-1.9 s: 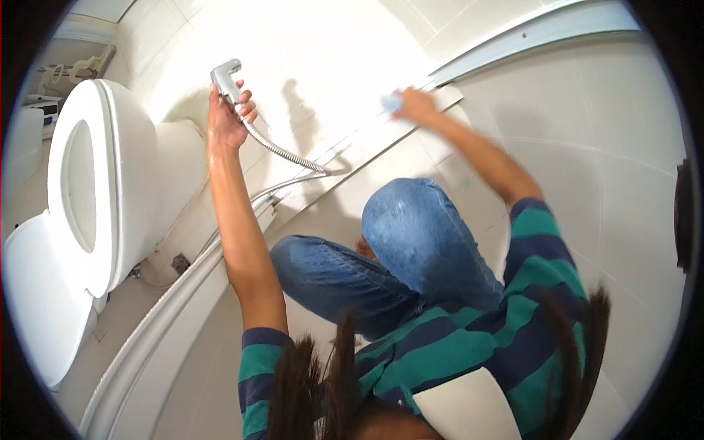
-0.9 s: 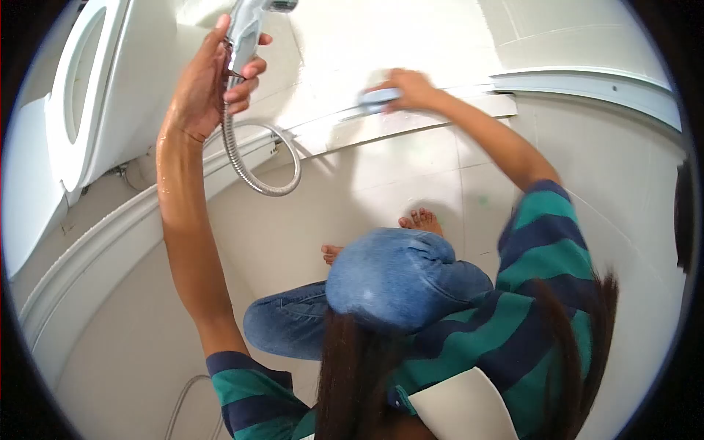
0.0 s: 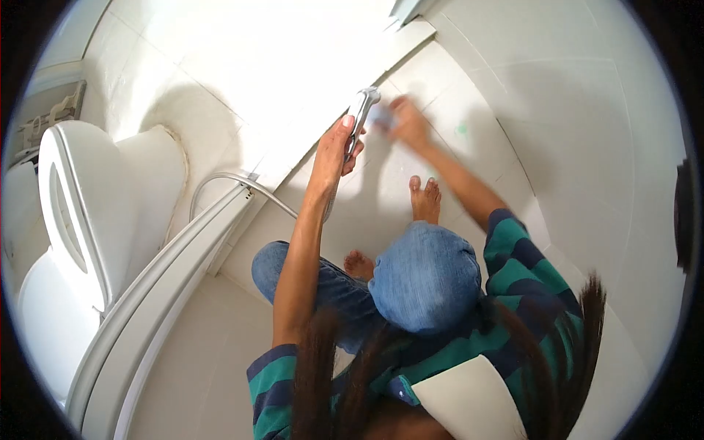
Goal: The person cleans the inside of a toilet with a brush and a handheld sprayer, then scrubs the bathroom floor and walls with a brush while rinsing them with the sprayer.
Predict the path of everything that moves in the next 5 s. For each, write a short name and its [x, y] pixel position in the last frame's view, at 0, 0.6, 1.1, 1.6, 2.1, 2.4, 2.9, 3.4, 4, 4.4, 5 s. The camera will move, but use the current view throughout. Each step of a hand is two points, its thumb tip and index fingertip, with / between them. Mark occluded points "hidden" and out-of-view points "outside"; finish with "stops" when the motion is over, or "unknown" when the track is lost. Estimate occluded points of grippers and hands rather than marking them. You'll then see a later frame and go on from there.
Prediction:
chrome handheld sprayer with hose: [357, 115] [451, 142] [456, 142] [464, 163] [452, 144] [452, 142] [465, 194] [445, 151] [442, 160] [479, 198] [470, 194]
blue-gray scrub brush: [382, 115] [403, 130] [511, 230] [564, 165] [479, 118] [481, 129] [465, 209] [417, 179] [416, 155] [457, 276] [498, 297]
left hand: [345, 114]/[362, 136] [447, 139]/[439, 159] [450, 137]/[445, 160] [452, 163]/[451, 178] [434, 144]/[443, 164] [440, 145]/[441, 160] [461, 194]/[449, 201] [442, 153]/[433, 167] [433, 155]/[431, 181] [477, 192]/[462, 213] [475, 188]/[458, 201]
right hand: [380, 125]/[394, 113] [410, 145]/[418, 141] [505, 213]/[510, 226] [529, 162]/[539, 152] [501, 169]/[497, 154] [472, 139]/[482, 132] [466, 221]/[479, 225] [421, 172]/[435, 159] [405, 175]/[419, 157] [461, 279]/[469, 286] [492, 293]/[493, 302]

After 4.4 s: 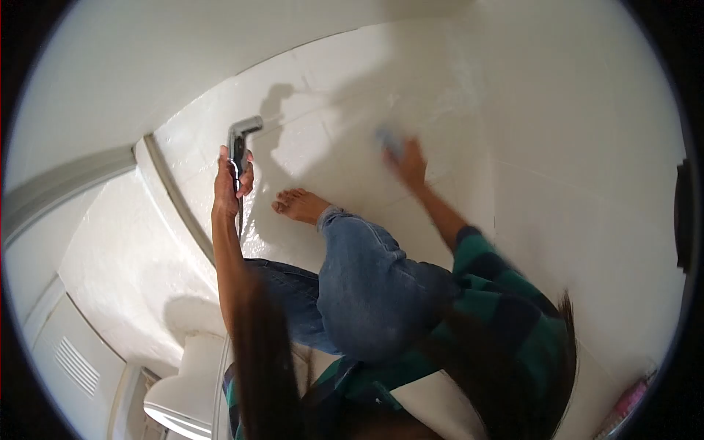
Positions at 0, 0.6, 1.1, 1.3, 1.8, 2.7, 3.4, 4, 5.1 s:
chrome handheld sprayer with hose: [236, 143] [251, 138] [252, 135] [251, 138] [192, 229] [364, 264] [349, 270] [320, 199] [358, 196]
blue-gray scrub brush: [391, 143] [454, 92] [459, 62] [385, 91] [206, 148] [288, 306] [309, 296] [348, 249] [467, 218]
left hand: [223, 150]/[252, 162] [238, 136]/[260, 149] [239, 130]/[257, 145] [240, 138]/[256, 157] [190, 240]/[208, 223] [349, 272]/[351, 262] [342, 279]/[341, 268] [372, 170]/[383, 173] [430, 129]/[433, 122]
right hand: [395, 141]/[414, 131] [443, 99]/[461, 100] [440, 65]/[457, 67] [394, 85]/[406, 67] [219, 152]/[206, 134] [290, 299]/[277, 306] [313, 284]/[304, 291] [339, 249]/[339, 261] [463, 207]/[463, 216]

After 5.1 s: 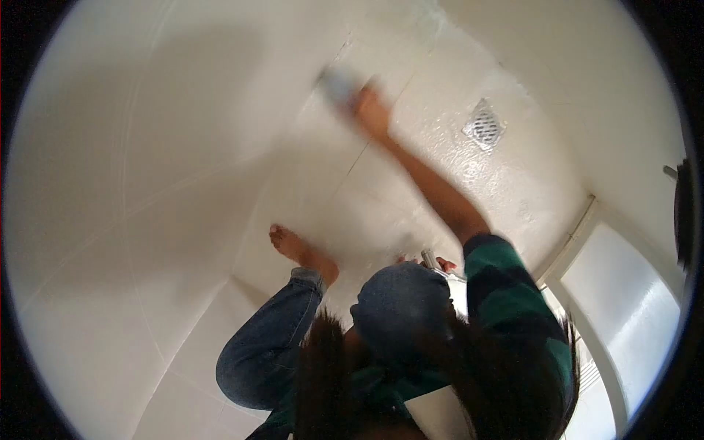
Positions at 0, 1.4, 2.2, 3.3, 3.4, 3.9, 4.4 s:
chrome handheld sprayer with hose: [432, 262] [435, 274] [423, 281] [432, 281] [431, 279] [438, 281] [439, 283]
blue-gray scrub brush: [342, 90] [494, 187] [496, 103] [546, 140] [477, 65] [370, 88] [378, 185]
left hand: [309, 240]/[300, 241] [318, 240]/[317, 245] [312, 233]/[309, 234] [385, 247]/[384, 242] [343, 236]/[343, 233] [304, 310]/[300, 311] [304, 317]/[294, 319]
right hand: [337, 118]/[346, 98] [491, 199]/[501, 187] [488, 112]/[503, 115] [541, 139]/[553, 149] [467, 82]/[490, 75] [362, 119]/[377, 104] [386, 201]/[392, 182]

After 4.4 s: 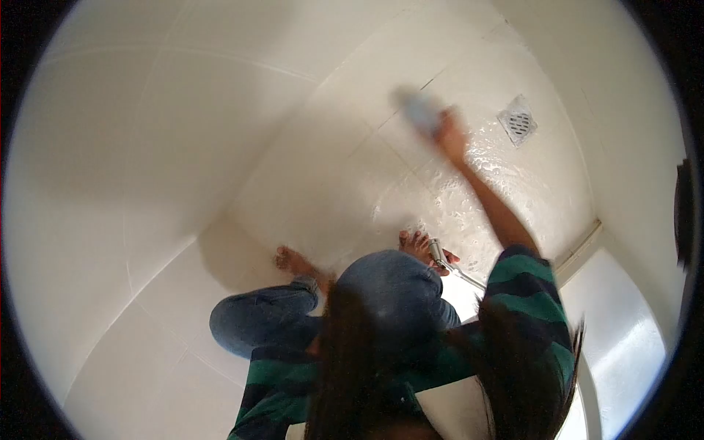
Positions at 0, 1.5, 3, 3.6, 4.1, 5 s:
chrome handheld sprayer with hose: [439, 255] [480, 218] [435, 351] [413, 321] [415, 303] [422, 328]
blue-gray scrub brush: [420, 113] [574, 238] [381, 314] [264, 243] [291, 140] [266, 145]
left hand: [283, 251]/[272, 249] [482, 220]/[485, 214] [439, 352]/[439, 346] [411, 332]/[415, 311] [415, 315]/[415, 296] [428, 334]/[420, 321]
right hand: [422, 132]/[435, 115] [567, 233]/[571, 241] [387, 309]/[373, 311] [279, 247]/[261, 234] [303, 147]/[283, 131] [260, 136]/[259, 154]

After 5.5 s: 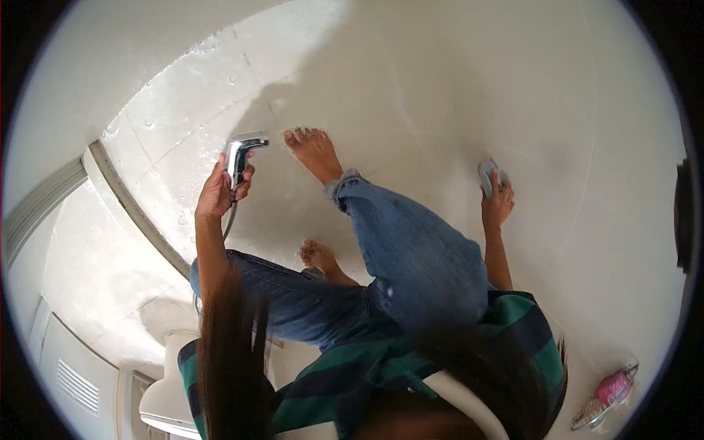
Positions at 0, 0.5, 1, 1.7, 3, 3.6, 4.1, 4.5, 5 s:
chrome handheld sprayer with hose: [238, 157] [219, 136] [212, 143] [211, 153] [206, 142] [179, 416] [367, 393] [349, 378] [369, 362]
blue-gray scrub brush: [489, 177] [386, 40] [431, 228] [504, 225] [353, 11] [130, 146] [227, 191] [291, 296] [288, 291]
left hand: [222, 153]/[252, 154] [210, 132]/[230, 134] [199, 144]/[217, 140] [196, 152]/[212, 148] [187, 133]/[217, 148] [176, 410]/[173, 398] [361, 399]/[351, 390] [345, 380]/[337, 375] [354, 368]/[347, 364]
right hand: [486, 189]/[496, 171] [396, 60]/[416, 52] [430, 230]/[443, 234] [498, 239]/[507, 222] [345, 25]/[366, 10] [152, 150]/[136, 137] [238, 182]/[213, 195] [294, 287]/[284, 299] [338, 280]/[330, 287]

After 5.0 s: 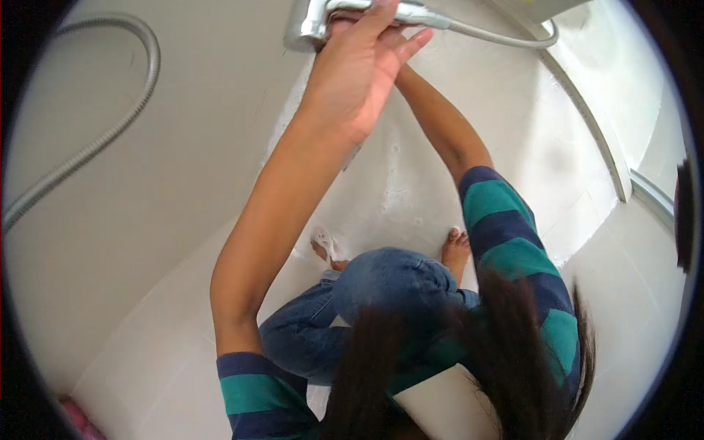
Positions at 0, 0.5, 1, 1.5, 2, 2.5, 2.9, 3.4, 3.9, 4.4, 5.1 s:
chrome handheld sprayer with hose: [336, 13] [344, 13] [494, 39] hidden hidden hidden hidden hidden hidden hidden hidden
blue-gray scrub brush: [455, 34] [466, 52] [551, 148] [527, 259] [549, 287] hidden hidden hidden hidden hidden hidden
left hand: outside outside [544, 45]/[504, 20] unknown
right hand: [369, 57]/[372, 40] [442, 81]/[456, 61] [524, 145]/[549, 130] [505, 253]/[531, 241] [534, 273]/[540, 274] unknown

